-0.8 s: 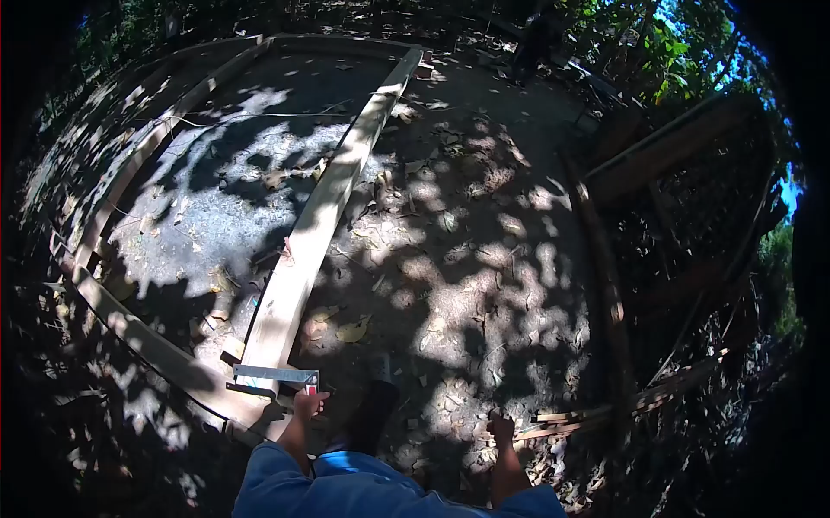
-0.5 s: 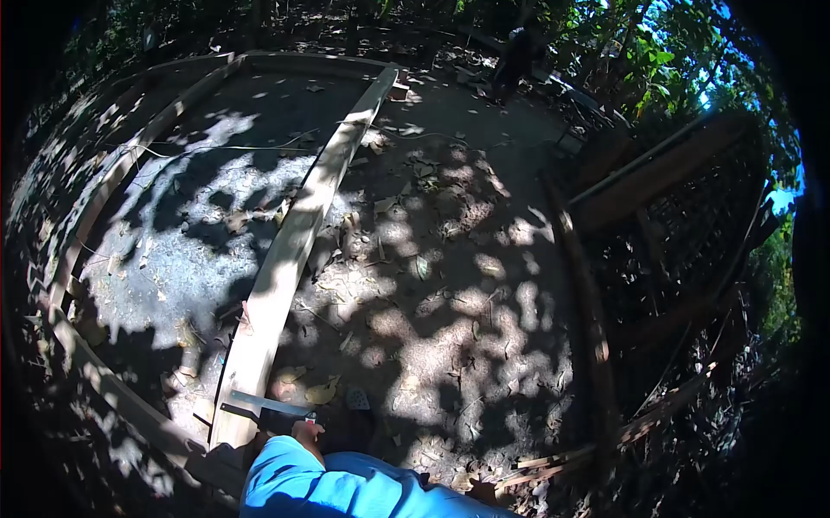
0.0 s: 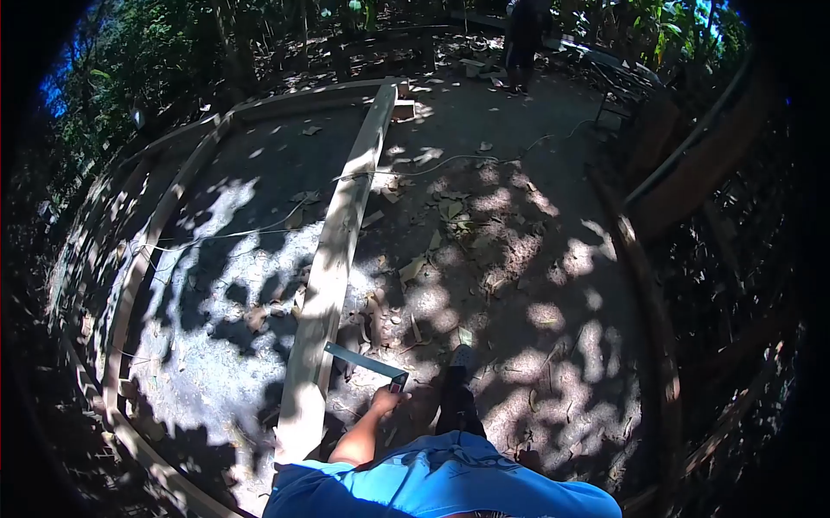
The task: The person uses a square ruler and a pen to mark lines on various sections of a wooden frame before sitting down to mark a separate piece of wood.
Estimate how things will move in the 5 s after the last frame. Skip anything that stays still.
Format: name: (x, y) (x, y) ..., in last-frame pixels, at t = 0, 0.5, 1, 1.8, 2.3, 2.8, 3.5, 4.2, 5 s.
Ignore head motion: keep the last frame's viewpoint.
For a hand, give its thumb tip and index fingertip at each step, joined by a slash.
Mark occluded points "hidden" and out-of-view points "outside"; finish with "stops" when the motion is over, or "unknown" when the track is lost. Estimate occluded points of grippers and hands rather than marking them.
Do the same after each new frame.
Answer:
metal try square ruler: (370, 364) (344, 225) (404, 74) (413, 79) (411, 85) (411, 85) (385, 96) (381, 97) hidden
purple pen: hidden (445, 155) (425, 77) (426, 77) (424, 81) (424, 81) (389, 102) (389, 99) (232, 37)
left hand: (408, 396)/(399, 399) (385, 221)/(381, 226) (425, 82)/(421, 87) (386, 105)/(374, 110) (389, 104)/(376, 107) unknown
right hand: (539, 421)/(536, 431) (440, 158)/(447, 165) (420, 77)/(420, 80) (424, 76)/(424, 80) (422, 81)/(423, 84) (421, 81)/(423, 84) (387, 101)/(387, 103) (383, 101)/(385, 104) (231, 39)/(229, 41)

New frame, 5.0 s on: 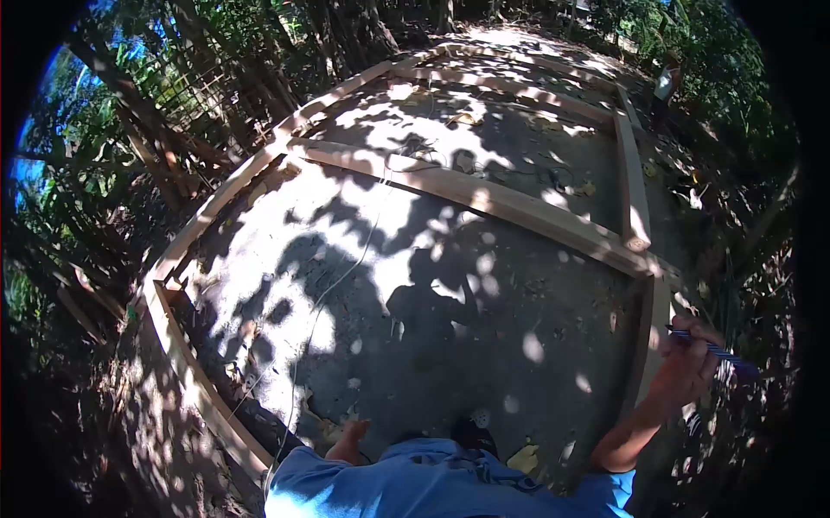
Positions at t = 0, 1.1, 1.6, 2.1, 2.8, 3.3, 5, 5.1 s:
left hand: (373, 417)/(371, 417) (463, 165)/(461, 167) (460, 163)/(457, 169) (515, 79)/(514, 81) (473, 102)/(476, 105) (467, 87)/(466, 91) (374, 66)/(373, 69) (373, 63)/(373, 66)
right hand: (701, 347)/(695, 329) (550, 30)/(548, 30) (547, 28)/(547, 26) (551, 117)/(551, 117) (528, 73)/(529, 75) (503, 79)/(504, 83) (408, 63)/(408, 65) (405, 61)/(406, 62)

